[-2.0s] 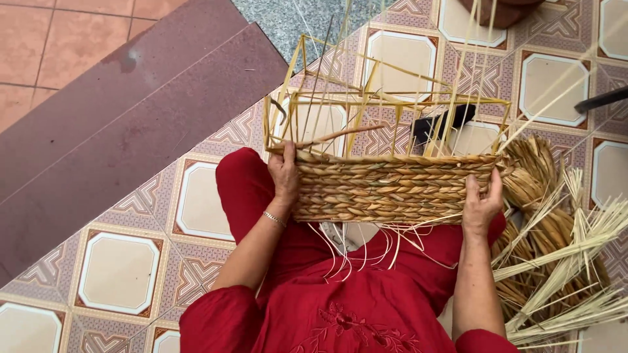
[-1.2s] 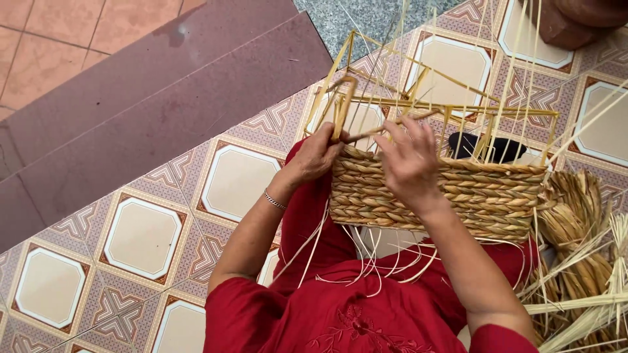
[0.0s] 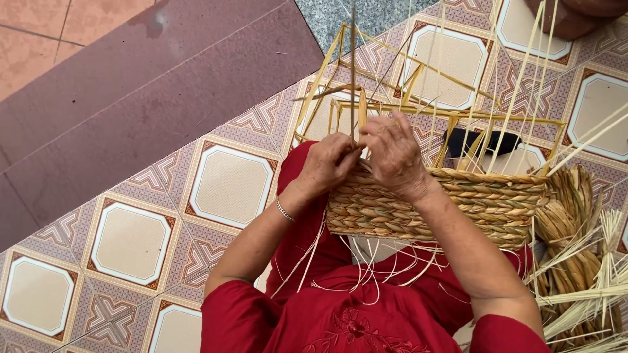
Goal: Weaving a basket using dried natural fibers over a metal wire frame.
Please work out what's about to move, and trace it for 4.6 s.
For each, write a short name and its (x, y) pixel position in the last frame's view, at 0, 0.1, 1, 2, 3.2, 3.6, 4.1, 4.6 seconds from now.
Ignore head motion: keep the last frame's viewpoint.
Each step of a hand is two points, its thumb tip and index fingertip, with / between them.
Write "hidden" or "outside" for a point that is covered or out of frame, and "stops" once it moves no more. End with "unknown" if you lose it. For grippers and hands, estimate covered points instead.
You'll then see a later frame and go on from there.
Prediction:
left hand: (358, 153)/(351, 149) (357, 153)/(350, 151) (353, 163)/(348, 157) (355, 140)/(357, 135) (364, 157)/(371, 150) (370, 163)/(372, 151) (370, 165)/(369, 160) (363, 157)/(360, 154)
right hand: (370, 143)/(361, 142) (372, 133)/(360, 126) (394, 154)/(394, 141) (377, 178)/(384, 159) (418, 153)/(409, 146) (392, 159)/(410, 159) (471, 179)/(475, 184) (506, 251)/(511, 251)

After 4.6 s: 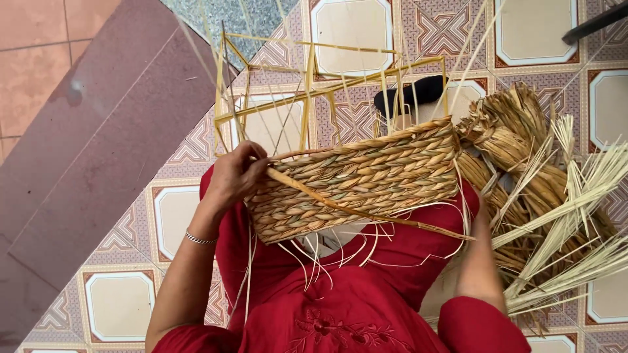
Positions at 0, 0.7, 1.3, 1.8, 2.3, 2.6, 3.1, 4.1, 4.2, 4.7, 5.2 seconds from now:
partly woven basket on yellow wire frame: (351, 161) (343, 161) (342, 162) (337, 161) (338, 151) (339, 151) (344, 151) (339, 153) (339, 154) (344, 155) (345, 156)
long dried fiber strand: hidden hidden (540, 175) (517, 131) (354, 144) (359, 146) (372, 156) (375, 151) (380, 141) (394, 159) (396, 133)
left hand: (266, 162)/(264, 160) (260, 160)/(256, 157) (261, 163)/(257, 160) (262, 164)/(257, 162) (265, 166)/(259, 164) (267, 172)/(260, 168) (271, 146)/(259, 120) (282, 151)/(279, 143) (278, 157)/(275, 150) (286, 140)/(273, 113) (287, 149)/(295, 135)
right hand: (474, 188)/(480, 186) (484, 188)/(485, 191) (534, 180)/(532, 184) (479, 146)/(478, 139) (284, 152)/(293, 150) (278, 156)/(292, 152) (295, 169)/(298, 159) (322, 142)/(326, 132) (309, 144)/(317, 133) (315, 162)/(322, 152) (327, 145)/(328, 139)

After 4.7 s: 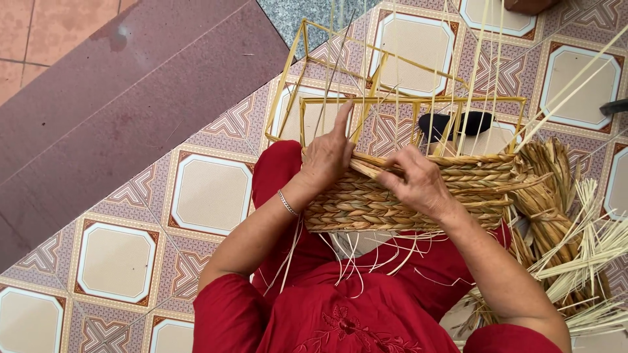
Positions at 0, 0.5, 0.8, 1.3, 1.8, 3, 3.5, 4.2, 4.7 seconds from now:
long dried fiber strand: (461, 188) (473, 164) (485, 142) (468, 161) (470, 195) (467, 178) (459, 190) (482, 158) (522, 135)
left hand: (348, 142)/(343, 113) (352, 152)/(362, 139) (366, 171)/(361, 161) (357, 162)/(356, 156) (361, 140)/(355, 115) (374, 155)/(371, 147) (365, 137)/(366, 126) (375, 166)/(395, 136) (386, 158)/(395, 143)
right hand: (380, 172)/(388, 164) (395, 158)/(397, 152) (393, 147)/(402, 145) (379, 156)/(391, 154) (391, 170)/(398, 160) (414, 156)/(419, 150) (409, 163)/(413, 159) (426, 157)/(428, 150) (418, 136)/(434, 132)

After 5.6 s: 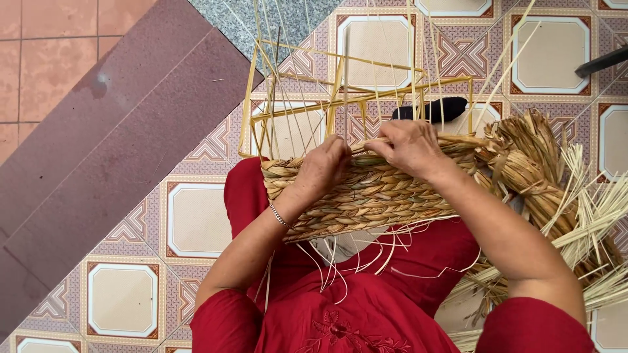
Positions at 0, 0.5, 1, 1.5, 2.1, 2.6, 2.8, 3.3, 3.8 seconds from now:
long dried fiber strand: (446, 147) (435, 150) (444, 152) (445, 163) (437, 175) (421, 179) stops
left hand: (348, 155)/(343, 151) (351, 141)/(348, 130) (351, 148)/(352, 137) (358, 149)/(357, 140) (365, 147)/(359, 155) (278, 143)/(261, 129) (262, 141)/(263, 141) (256, 123)/(261, 126) (265, 122)/(267, 122)
right hand: (370, 150)/(385, 143) (429, 156)/(445, 159) (422, 175)/(428, 169) (525, 112)/(473, 93) (371, 134)/(364, 126) (402, 140)/(397, 133) (390, 138)/(389, 140) (411, 159)/(402, 163) (471, 165)/(454, 173)

